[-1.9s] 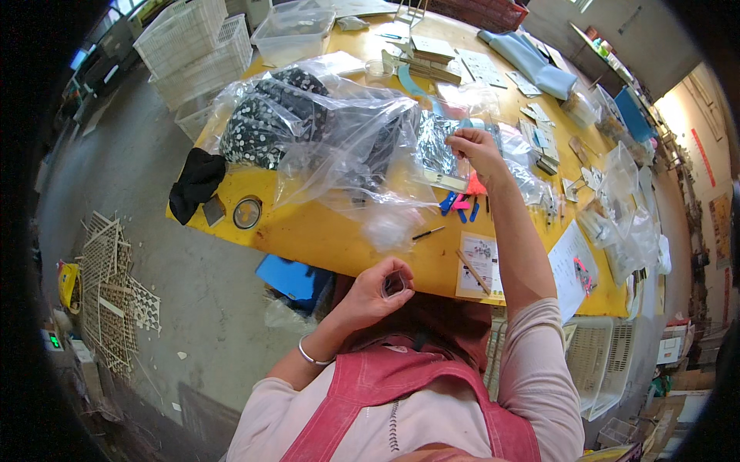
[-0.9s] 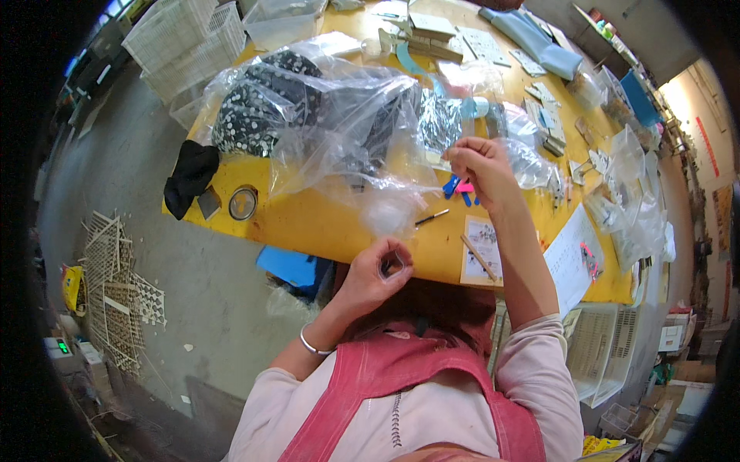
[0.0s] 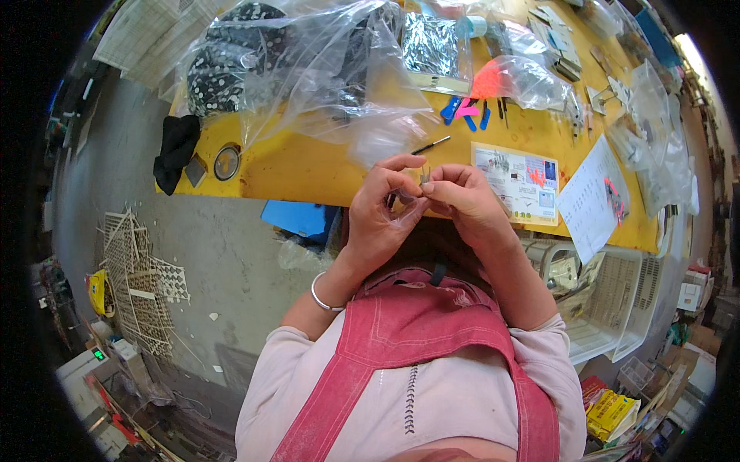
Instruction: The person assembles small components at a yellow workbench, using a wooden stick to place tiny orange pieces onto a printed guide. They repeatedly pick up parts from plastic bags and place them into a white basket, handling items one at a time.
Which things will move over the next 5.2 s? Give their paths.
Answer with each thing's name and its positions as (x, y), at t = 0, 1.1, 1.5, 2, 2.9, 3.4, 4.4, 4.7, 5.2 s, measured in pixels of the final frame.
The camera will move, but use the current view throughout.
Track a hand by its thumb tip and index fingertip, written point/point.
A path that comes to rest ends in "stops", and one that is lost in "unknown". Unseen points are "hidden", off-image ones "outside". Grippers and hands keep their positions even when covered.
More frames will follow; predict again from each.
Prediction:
small clear zip bag: (397, 204) (392, 207) (388, 207) (343, 225) (348, 225) (351, 222) (349, 223) (350, 223) (355, 224)
small black plastic parts: hidden hidden hidden hidden hidden (326, 61) (327, 59) (327, 59) (328, 76)
left hand: (427, 202)/(414, 190) (425, 211)/(416, 186) (416, 212)/(405, 195) (371, 222)/(359, 212) (373, 226)/(364, 216) (376, 224)/(366, 213) (374, 224)/(364, 213) (376, 224)/(366, 213) (379, 225)/(371, 215)
right hand: (428, 185)/(427, 189) (407, 212)/(401, 203) (385, 154)/(379, 145) (336, 59)/(340, 60) (308, 43)/(305, 52) (323, 44)/(312, 49) (305, 39)/(309, 53) (322, 42)/(312, 51) (336, 60)/(313, 57)

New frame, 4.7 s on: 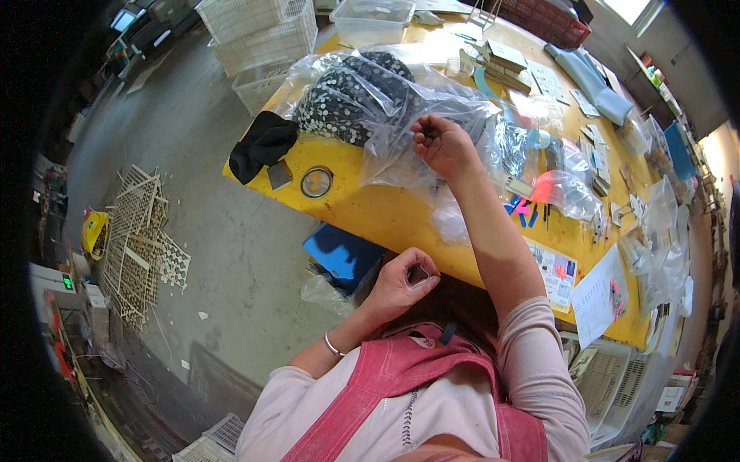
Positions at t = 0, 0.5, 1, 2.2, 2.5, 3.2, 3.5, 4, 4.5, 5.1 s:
small clear zip bag: (416, 274) (420, 276) (426, 280) (419, 283) (427, 282) (485, 295) (515, 309) (530, 327) (542, 337) (551, 347)
small black plastic parts: (430, 132) (440, 150) (445, 149) (467, 163) (479, 181) hidden hidden hidden hidden hidden
left hand: (438, 281)/(432, 270) (440, 282)/(435, 273) (447, 285)/(441, 277) (440, 288)/(436, 279) (448, 288)/(442, 280) (499, 306)/(496, 295) (517, 321)/(522, 306) (529, 325)/(532, 318) (544, 326)/(543, 324) (555, 337)/(555, 337)
right hand: (430, 115)/(421, 120) (453, 141)/(432, 129) (451, 149)/(445, 130) (482, 155)/(463, 139) (498, 175)/(477, 158) (532, 290)/(511, 267) (533, 316)/(535, 299) (535, 337)/(538, 335) (548, 344)/(547, 346) (557, 348)/(558, 351)

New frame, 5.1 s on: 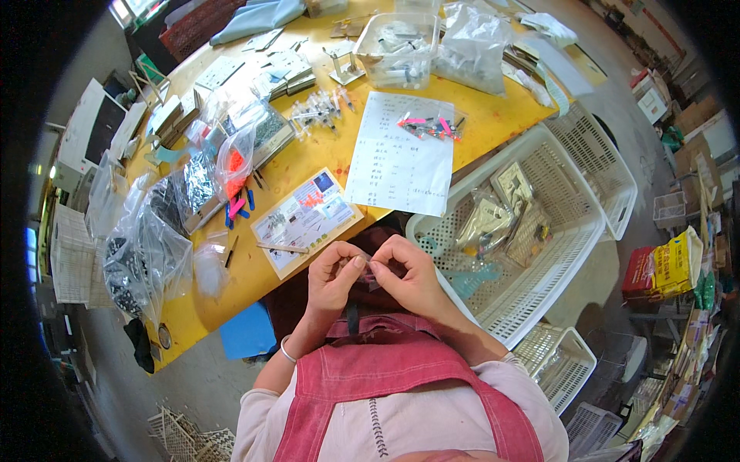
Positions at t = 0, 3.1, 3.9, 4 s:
right hand: (374, 266)/(380, 266) (434, 273)/(443, 249) (395, 269)/(398, 244) (395, 268)/(398, 244)

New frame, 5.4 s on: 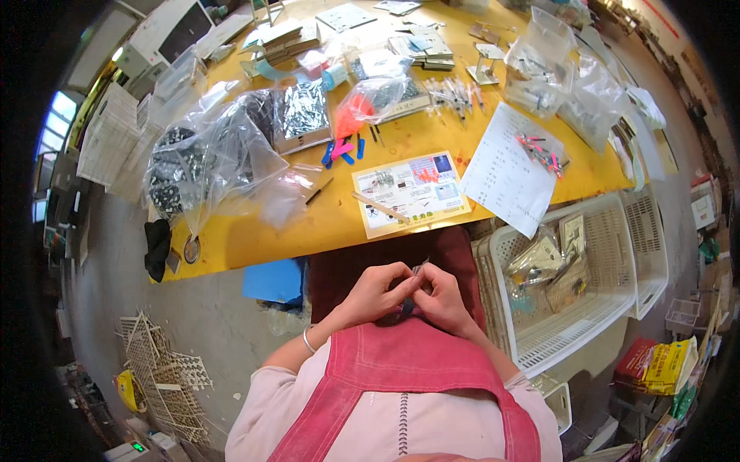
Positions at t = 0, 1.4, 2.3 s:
small clear zip bag: (416, 275) (401, 259) (393, 255)
left hand: (415, 281)/(411, 284) (389, 256)/(385, 259) (394, 278)/(377, 223)
right hand: (410, 287)/(418, 288) (410, 278)/(409, 273) (402, 270)/(404, 265)

